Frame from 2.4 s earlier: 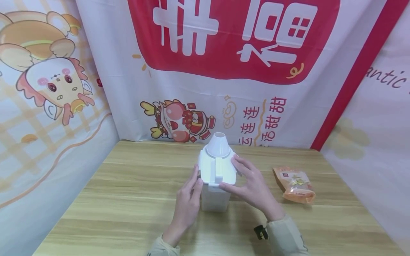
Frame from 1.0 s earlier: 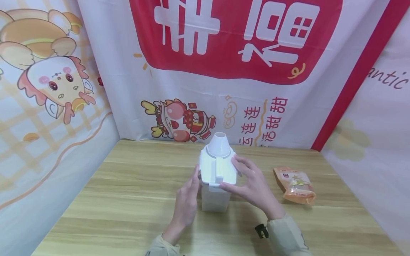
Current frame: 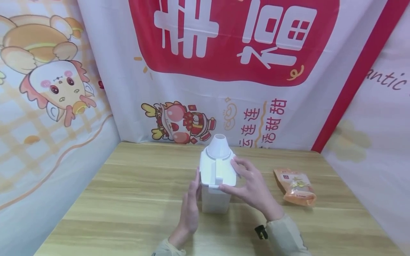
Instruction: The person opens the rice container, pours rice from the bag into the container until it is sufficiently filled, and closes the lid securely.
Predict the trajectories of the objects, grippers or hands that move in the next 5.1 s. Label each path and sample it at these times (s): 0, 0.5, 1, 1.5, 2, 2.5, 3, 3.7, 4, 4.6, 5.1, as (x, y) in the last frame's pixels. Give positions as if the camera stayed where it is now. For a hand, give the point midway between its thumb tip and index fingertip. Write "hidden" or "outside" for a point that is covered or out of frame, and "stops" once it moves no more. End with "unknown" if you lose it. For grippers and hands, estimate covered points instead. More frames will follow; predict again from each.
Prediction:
left hand: (193, 173) (193, 173) (197, 173) (196, 174) (195, 171) (198, 165) (204, 166) (215, 167) stops
right hand: (223, 172) (224, 173) (224, 172) (224, 172) (223, 172) (228, 169) (235, 171) (233, 170) stops

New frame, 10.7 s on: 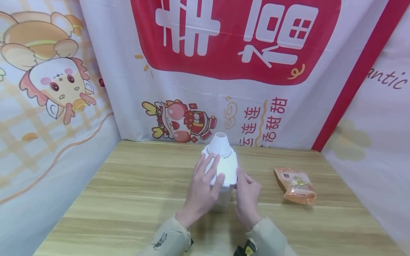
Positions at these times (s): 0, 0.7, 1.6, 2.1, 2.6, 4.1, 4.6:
clear rice container with white lid: (219, 175) (219, 176) (219, 176) (218, 176) (218, 176) (217, 171) (217, 166)
left hand: (219, 164) (218, 164) (206, 168) (204, 170) (204, 172) (204, 166) (204, 160)
right hand: (234, 167) (234, 167) (230, 166) (226, 172) (226, 173) (225, 167) (224, 161)

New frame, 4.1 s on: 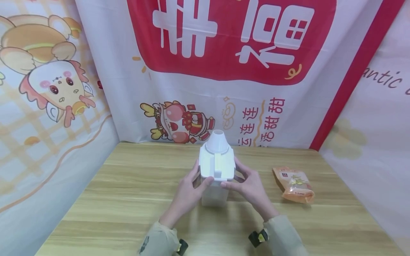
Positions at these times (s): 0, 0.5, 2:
clear rice container with white lid: (216, 171) (216, 166) (216, 161)
left hand: (202, 167) (203, 161) (203, 156)
right hand: (223, 168) (223, 161) (222, 157)

